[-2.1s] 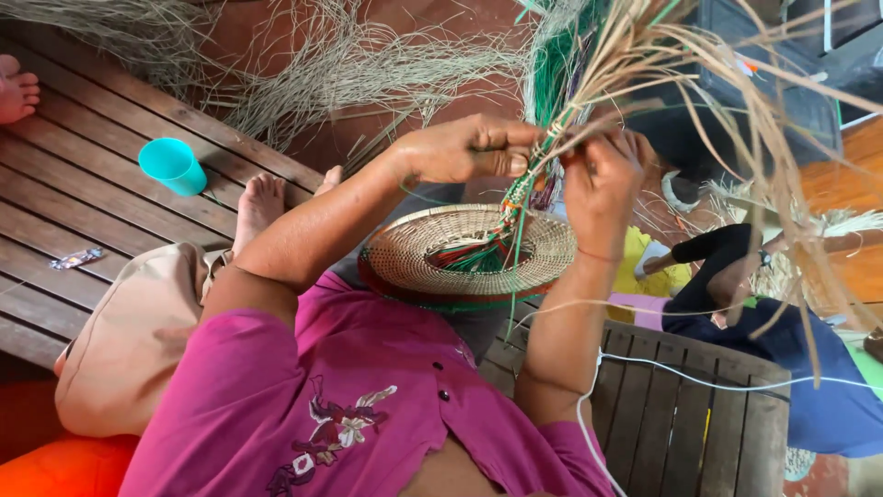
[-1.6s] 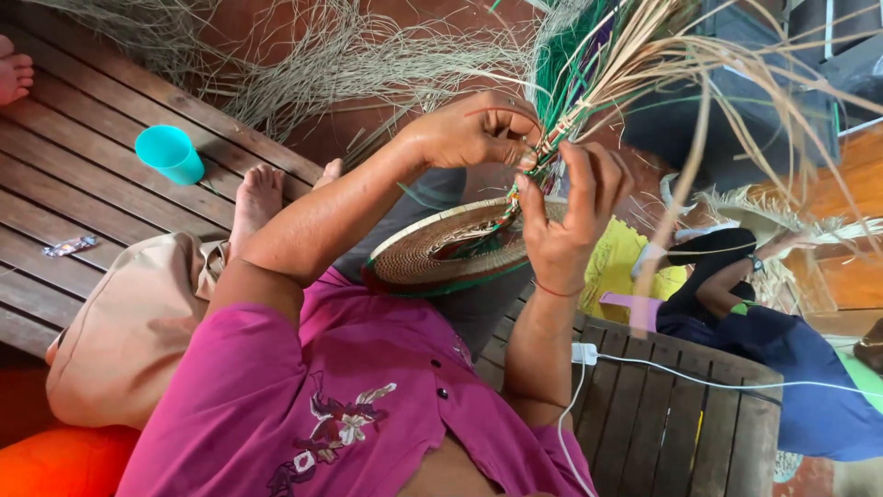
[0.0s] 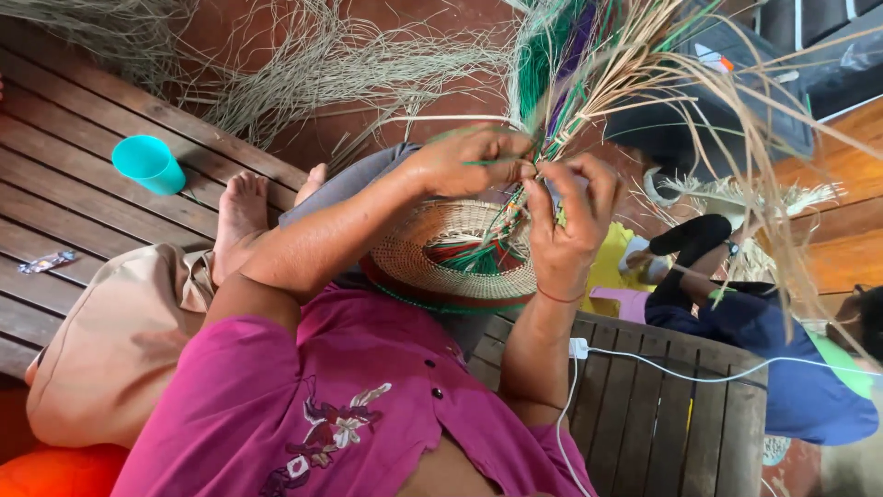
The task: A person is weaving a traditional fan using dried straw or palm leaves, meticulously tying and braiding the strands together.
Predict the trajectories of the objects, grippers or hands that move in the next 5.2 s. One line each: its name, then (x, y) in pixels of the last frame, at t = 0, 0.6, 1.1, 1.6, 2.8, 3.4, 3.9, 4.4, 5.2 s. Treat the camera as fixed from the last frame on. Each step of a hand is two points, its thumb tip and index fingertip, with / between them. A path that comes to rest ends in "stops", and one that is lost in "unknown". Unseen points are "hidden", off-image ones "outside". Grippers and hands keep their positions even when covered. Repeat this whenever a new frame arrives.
woven straw fan with loose handle strands: (483, 246) (487, 247) (517, 232) (484, 250) (472, 259) (471, 258) (473, 267) (469, 262) (485, 213)
left hand: (529, 170)/(516, 183) (530, 173)/(510, 188) (563, 131)/(549, 151) (514, 155)/(526, 157) (483, 168)/(485, 166) (490, 169)/(478, 176) (482, 176)/(474, 183) (479, 167)/(468, 180) (524, 107)/(551, 88)
right hand: (524, 176)/(540, 160) (535, 183)/(530, 176) (592, 224)/(615, 189) (546, 290)/(557, 243) (484, 197)/(502, 165) (477, 193)/(464, 192) (503, 158)/(516, 145) (467, 195)/(456, 192) (582, 172)/(577, 128)

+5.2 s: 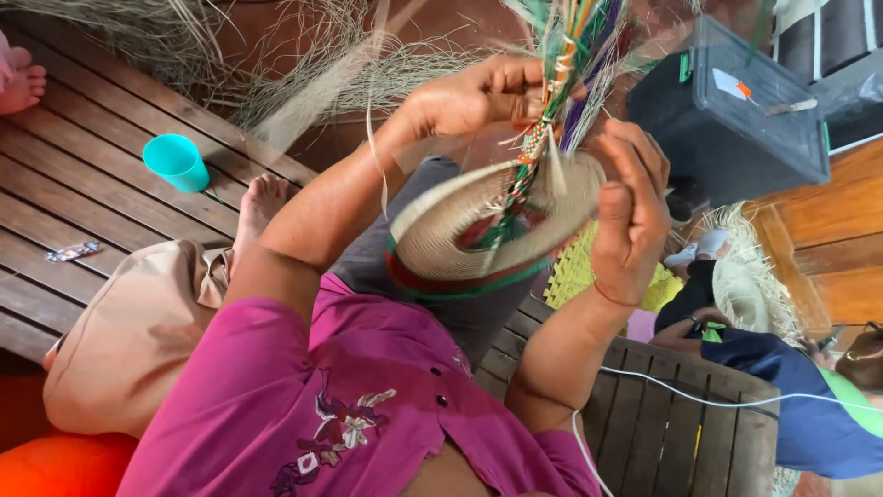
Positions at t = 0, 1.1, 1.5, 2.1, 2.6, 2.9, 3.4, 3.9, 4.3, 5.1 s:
woven straw fan with loose handle strands: (502, 221) (490, 243) (482, 242) (484, 248) (488, 246) (485, 242) (503, 247) (507, 261) (502, 267) (496, 257)
left hand: (545, 117)/(574, 99) (545, 173)/(540, 180) (542, 167)/(528, 177) (539, 169)/(535, 182) (537, 166)/(523, 179) (545, 167)/(535, 178) (562, 169)/(552, 164) (549, 170)/(578, 167) (542, 180)/(573, 173) (549, 180)/(562, 175)
right hand: (602, 184)/(598, 140) (522, 188)/(569, 160) (523, 180)/(514, 170) (523, 173)/(573, 136) (537, 186)/(545, 181) (516, 202)/(516, 195) (574, 155)/(577, 145) (590, 226)/(608, 191) (588, 171)/(592, 171) (512, 213)/(577, 152)

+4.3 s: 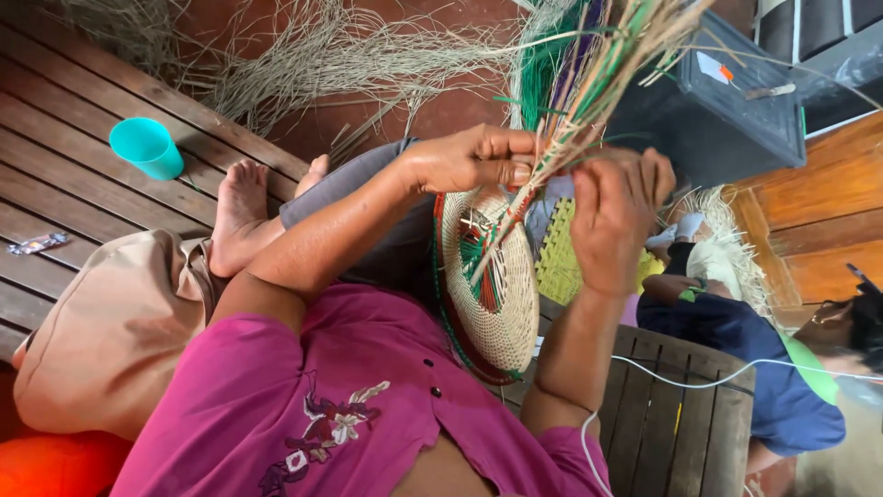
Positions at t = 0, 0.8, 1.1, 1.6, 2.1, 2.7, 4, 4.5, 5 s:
woven straw fan with loose handle strands: (488, 262) (483, 252) (490, 252) (492, 255) (488, 258) (488, 264) (478, 263) (470, 258) (470, 265)
left hand: (528, 174)/(559, 167) (535, 173)/(548, 169) (547, 163)/(550, 173) (539, 172)/(549, 176) (542, 179)/(536, 186) (530, 186)/(520, 201) (491, 174)/(480, 185) (481, 163)/(477, 179) (482, 173)/(477, 183)
right hand: (574, 165)/(578, 165) (500, 208)/(566, 147) (540, 206)/(576, 158) (524, 187)/(565, 151) (519, 200)/(509, 190) (535, 175)/(572, 143) (499, 170)/(486, 160) (497, 179)/(506, 172) (479, 196)/(481, 189)

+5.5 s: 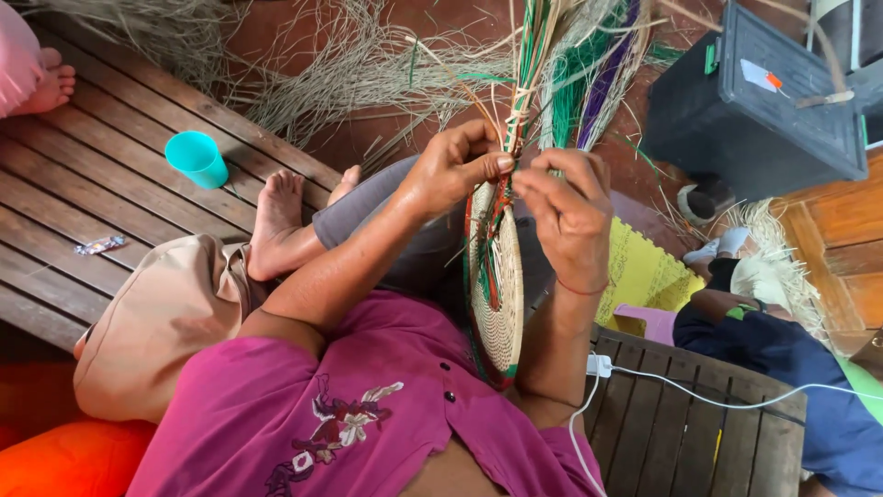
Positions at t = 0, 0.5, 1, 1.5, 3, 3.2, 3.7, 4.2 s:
woven straw fan with loose handle strands: (494, 262) (510, 222) (510, 247) (498, 243) stops
left hand: (513, 164)/(505, 147) (561, 116)/(579, 114) (552, 164)/(583, 151) (549, 156)/(550, 159) (553, 176)/(540, 181) (550, 165)/(528, 178) (552, 158)/(523, 174) (558, 158)/(534, 179)
right hand: (516, 178)/(513, 173) (594, 139)/(603, 122) (601, 159)/(604, 167) (536, 185)/(578, 151) (569, 131)/(573, 123) (599, 157)/(601, 137) (553, 167)/(566, 152) (546, 174)/(550, 166)

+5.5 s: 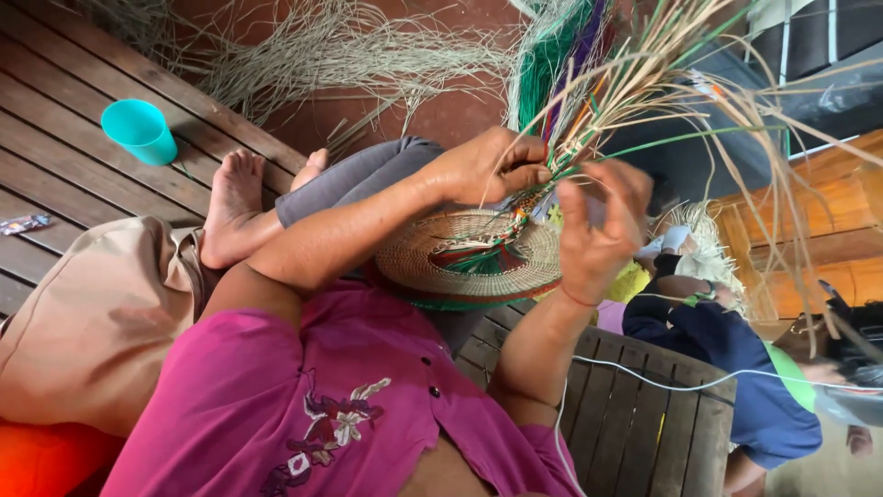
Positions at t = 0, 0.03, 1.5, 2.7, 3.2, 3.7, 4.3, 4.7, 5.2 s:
left hand: (541, 179)/(526, 187) (542, 179)/(526, 187) (527, 132)/(526, 149) (516, 161)/(522, 161) (510, 160)/(511, 163) (516, 167)/(510, 182) (509, 163)/(499, 178) (507, 160)/(498, 166) (515, 169)/(505, 168)
right hand: (560, 178)/(582, 165) (557, 178)/(573, 167) (537, 271)/(544, 233) (488, 176)/(530, 132) (503, 200)/(495, 190) (527, 147)/(526, 143) (552, 150)/(552, 132) (510, 159)/(506, 156) (520, 155)/(512, 144)

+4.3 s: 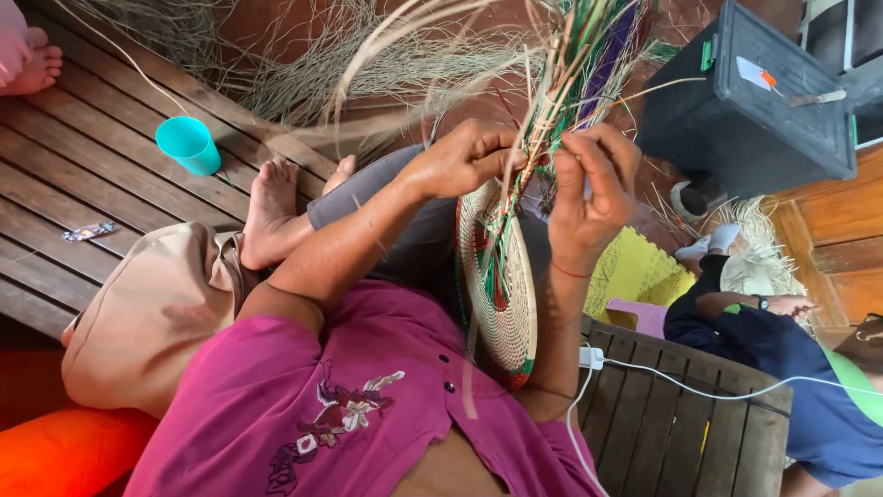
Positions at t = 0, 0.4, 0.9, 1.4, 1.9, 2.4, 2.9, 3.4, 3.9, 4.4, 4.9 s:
woven straw fan with loose handle strands: (497, 260) (497, 259) (497, 264) (506, 220) (498, 236) (483, 233) (479, 236) (486, 238) stops
left hand: (523, 167)/(515, 183) (522, 164)/(514, 170) (528, 173)/(519, 172) (555, 124)/(589, 83) (541, 164)/(569, 160) (540, 150)/(565, 146) (540, 149)/(551, 155) (544, 158)/(542, 167) (547, 153)/(531, 163) (548, 155)/(540, 172) (556, 158)/(544, 175)
right hand: (563, 152)/(563, 134) (520, 164)/(516, 161) (532, 159)/(522, 148) (582, 158)/(599, 129) (575, 143)/(585, 130) (520, 163)/(557, 130) (511, 168)/(519, 163) (545, 174)/(546, 164) (542, 148)/(553, 136) (560, 171)/(552, 172) (563, 157)/(559, 151)

